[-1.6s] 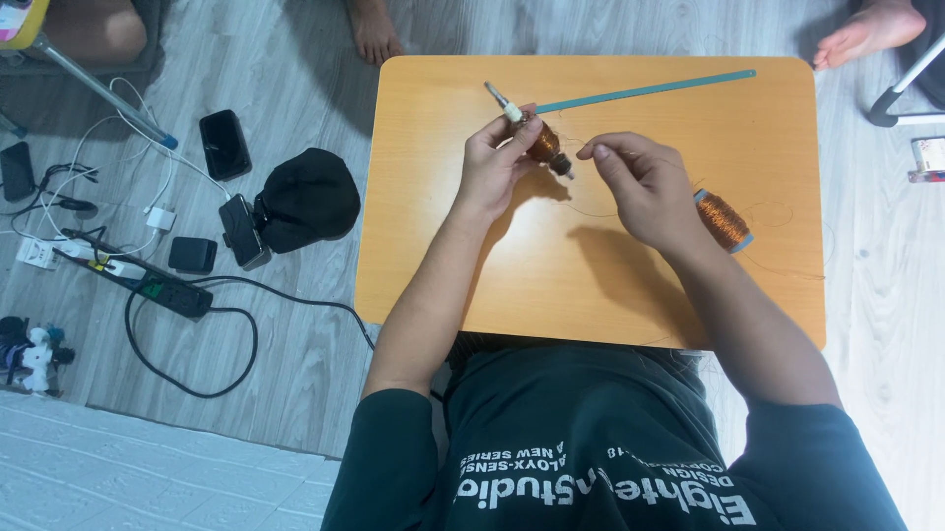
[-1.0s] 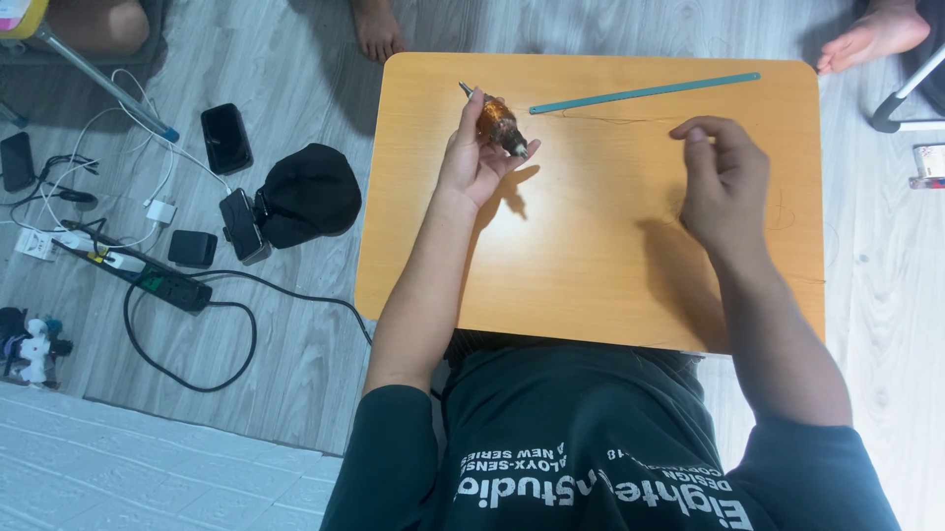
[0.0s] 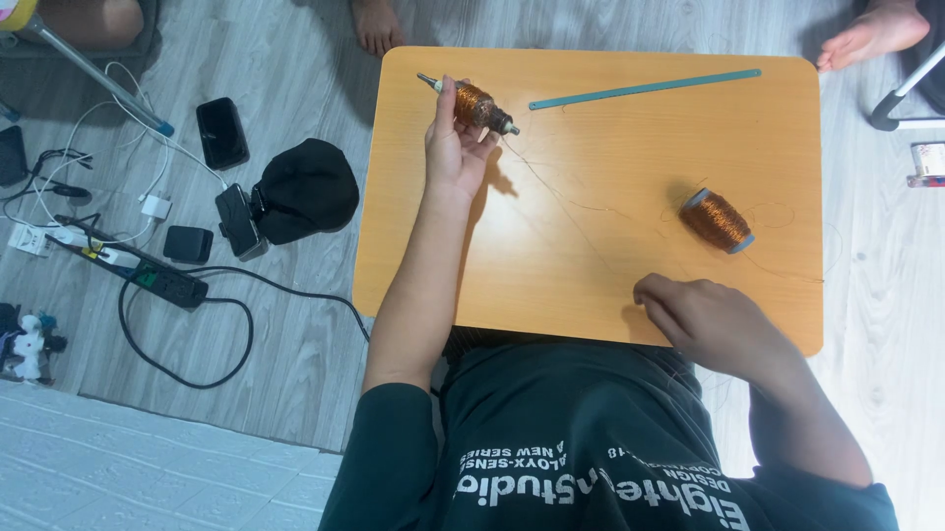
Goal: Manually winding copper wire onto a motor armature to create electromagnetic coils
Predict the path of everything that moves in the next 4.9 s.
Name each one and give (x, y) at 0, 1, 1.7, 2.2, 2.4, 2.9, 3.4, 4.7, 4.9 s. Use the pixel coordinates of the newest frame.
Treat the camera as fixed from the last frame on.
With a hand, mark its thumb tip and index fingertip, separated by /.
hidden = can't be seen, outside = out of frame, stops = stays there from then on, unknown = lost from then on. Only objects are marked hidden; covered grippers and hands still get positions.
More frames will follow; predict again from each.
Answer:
copper-wound motor armature: (472, 106) (538, 138) (468, 106) (462, 103) (467, 105) (491, 113) (525, 138) (534, 141) (533, 138)
thin copper wire strand: (591, 243) (568, 163) (580, 181) (626, 177) (632, 220) (596, 223) (550, 160) (563, 199) (560, 198)
left hand: (449, 84)/(467, 87) (548, 121)/(544, 104) (449, 86)/(456, 78) (435, 85)/(451, 79) (442, 86)/(454, 79) (470, 96)/(484, 81) (521, 118)/(531, 102) (539, 121)/(541, 107) (542, 122)/(536, 102)
right hand: (651, 303)/(643, 307) (573, 161)/(572, 159) (598, 172)/(595, 184) (719, 162)/(738, 189) (700, 235)/(729, 253) (676, 192)/(668, 156) (553, 161)/(553, 161) (569, 172)/(559, 156) (555, 172)/(547, 166)

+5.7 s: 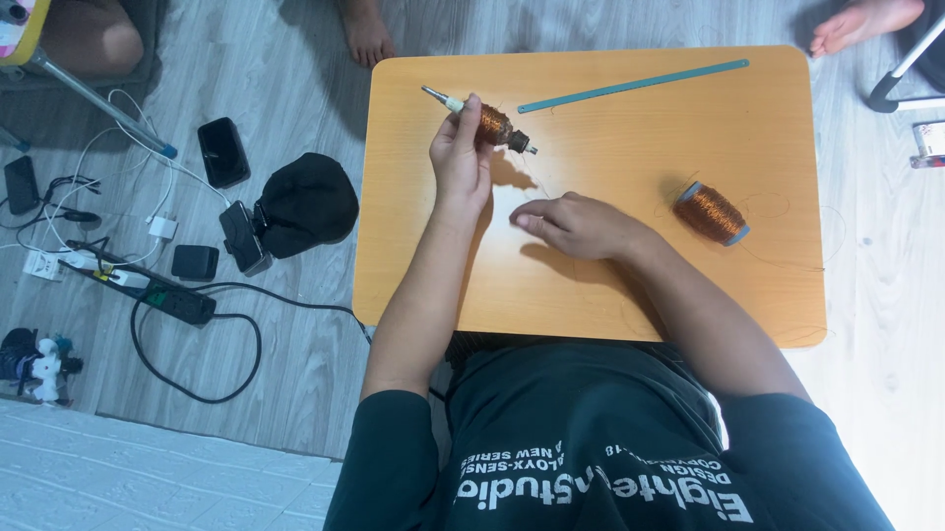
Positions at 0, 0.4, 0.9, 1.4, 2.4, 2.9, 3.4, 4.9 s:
copper-wound motor armature: (489, 124) (497, 128) (491, 120) (505, 123) (499, 126) (518, 144) (497, 136) (504, 130)
thin copper wire strand: (532, 207) (551, 186) (547, 206) (544, 158) (564, 151) (556, 135) (561, 152) (522, 204)
left hand: (478, 100)/(474, 102) (485, 102)/(486, 109) (475, 99)/(473, 102) (494, 108)/(489, 99) (481, 108)/(486, 99) (506, 124)/(523, 107) (470, 115)/(507, 86) (486, 106)/(494, 95)
right hand: (521, 220)/(512, 215) (533, 210)/(536, 151) (550, 218)/(547, 221) (535, 160)/(551, 171) (571, 150)/(568, 162) (570, 142)/(559, 127) (582, 138)/(568, 154) (527, 209)/(523, 209)

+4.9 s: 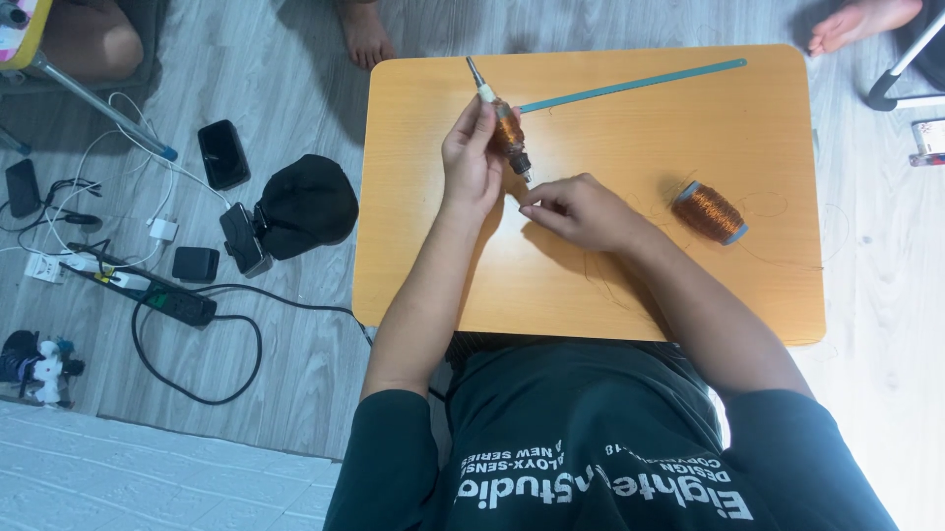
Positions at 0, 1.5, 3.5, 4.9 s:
copper-wound motor armature: (505, 130) (474, 127) (442, 116) (397, 112)
thin copper wire strand: (523, 204) (614, 171) hidden hidden
left hand: (486, 106)/(494, 95) (458, 98)/(448, 83) (413, 95)/(418, 83) (366, 101)/(386, 83)
right hand: (527, 209)/(523, 209) (732, 170)/(747, 145) unknown

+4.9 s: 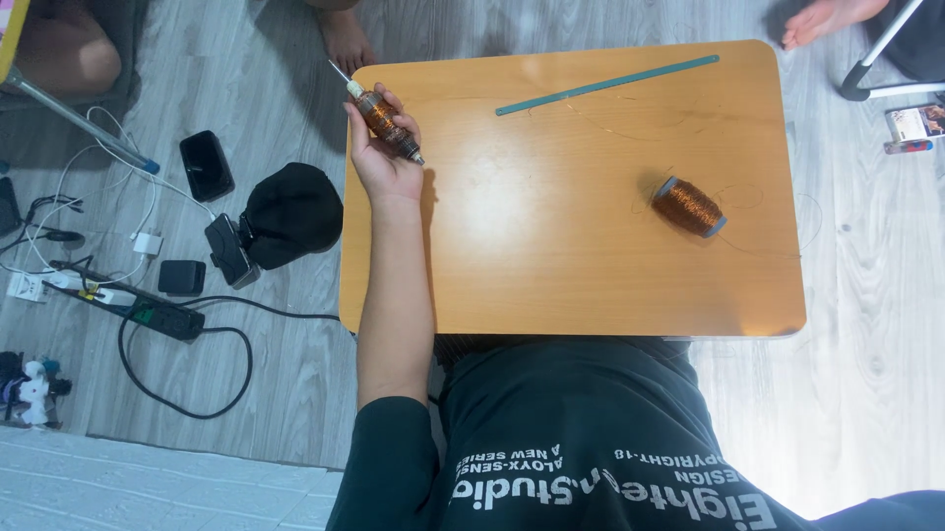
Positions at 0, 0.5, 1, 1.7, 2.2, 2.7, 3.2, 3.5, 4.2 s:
copper-wound motor armature: (380, 117) (402, 119) (468, 135) (526, 178) (506, 165) (534, 206) (525, 193) (531, 214) (523, 188)
thin copper wire strand: hidden hidden hidden (574, 132) (631, 104) (632, 121) (546, 187) (566, 168) (607, 129)
left hand: (348, 106)/(367, 88) (376, 102)/(391, 85) (449, 109)/(467, 89) (543, 185)/(535, 125) (513, 144)/(528, 137) (531, 224)/(561, 183) (531, 206)/(547, 155) (540, 253)/(565, 171) (528, 224)/(557, 155)

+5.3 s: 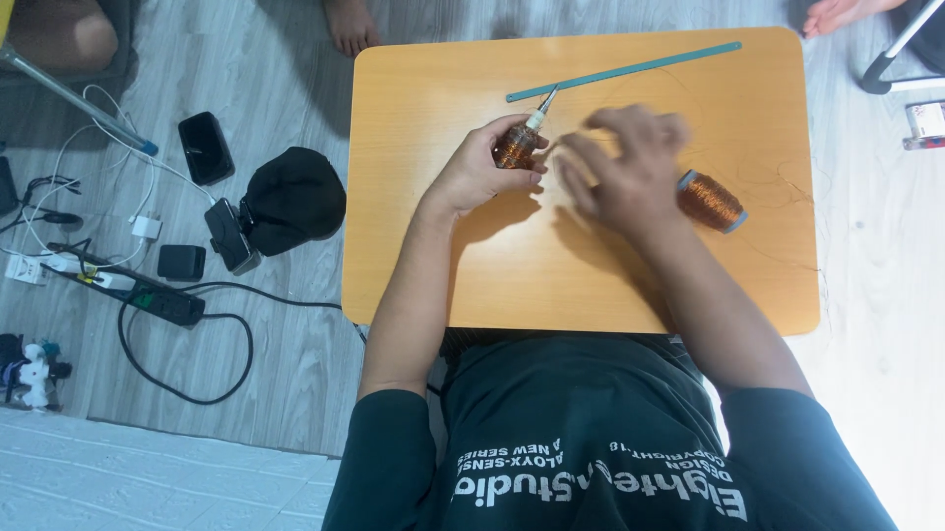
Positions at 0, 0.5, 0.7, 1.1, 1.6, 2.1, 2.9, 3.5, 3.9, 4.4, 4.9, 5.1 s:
copper-wound motor armature: (515, 148) (530, 165) (531, 164) (528, 153) (531, 133) (507, 110) (518, 126) (538, 143) (546, 156) (528, 144) (516, 129) (517, 130)
thin copper wire strand: (569, 136) (560, 149) (564, 139) (587, 118) (628, 106) (622, 104) (620, 141) (565, 140) (584, 131) (601, 129) (579, 125) (585, 122)
left hand: (543, 184)/(539, 122) (535, 198)/(549, 129) (531, 188)/(553, 117) (536, 171)/(532, 142) (525, 151)/(525, 97) (500, 140)/(491, 82) (513, 143)/(508, 86) (526, 135)/(537, 101) (503, 125)/(541, 98) (507, 114)/(520, 95) (491, 129)/(504, 97) (491, 133)/(506, 98)
right hand: (566, 147)/(574, 136) (562, 152)/(559, 148) (567, 143)/(565, 139) (605, 115)/(607, 118) (663, 89)/(657, 95) (701, 94)/(695, 93) (672, 91)/(673, 73) (565, 140)/(569, 145) (615, 131)/(599, 128) (634, 125)/(614, 130) (588, 131)/(602, 111) (596, 131)/(598, 123)

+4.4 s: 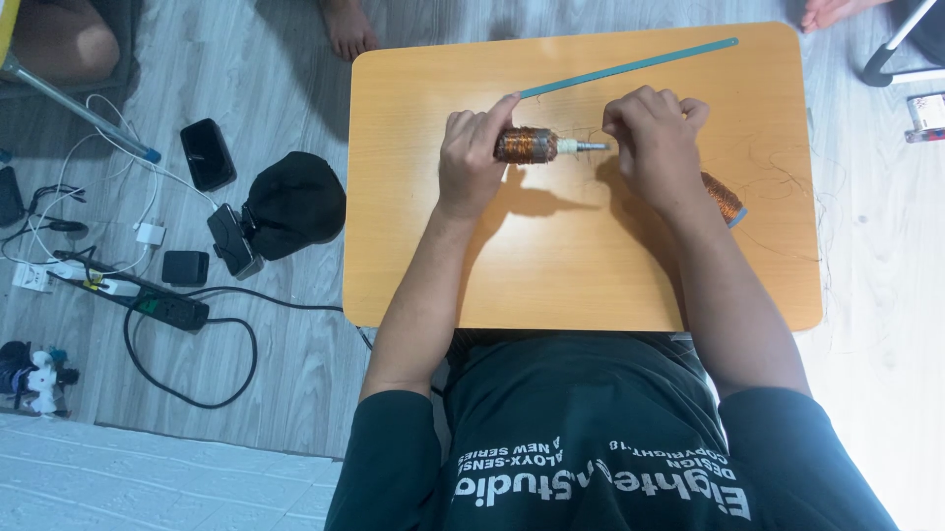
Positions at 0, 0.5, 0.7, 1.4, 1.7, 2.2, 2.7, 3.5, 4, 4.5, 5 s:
copper-wound motor armature: (524, 145) (512, 130) (513, 131) (526, 153) (532, 149) (525, 126) (532, 132) (525, 127) (514, 116) (543, 181) (537, 172)
thin copper wire strand: (596, 128) (573, 125) (581, 122) (629, 99) (619, 102) (561, 116) (562, 133) (560, 141) (565, 140) (594, 114) (591, 128)
left hand: (502, 116)/(515, 96) (488, 131)/(500, 98) (487, 135)/(502, 100) (507, 128)/(524, 114) (543, 165)/(541, 112) (541, 159)/(537, 118) (543, 174)/(548, 110) (545, 173)/(551, 128) (544, 170)/(557, 109) (546, 221)/(586, 175) (509, 183)/(540, 130)
right hand: (630, 124)/(609, 130) (583, 131)/(597, 111) (592, 131)/(594, 123) (696, 86)/(681, 73) (675, 88)/(649, 72) (559, 151)/(552, 127) (569, 140)/(568, 144) (566, 141)/(565, 151) (572, 138)/(570, 152) (605, 111)/(597, 124) (610, 115)/(600, 128)

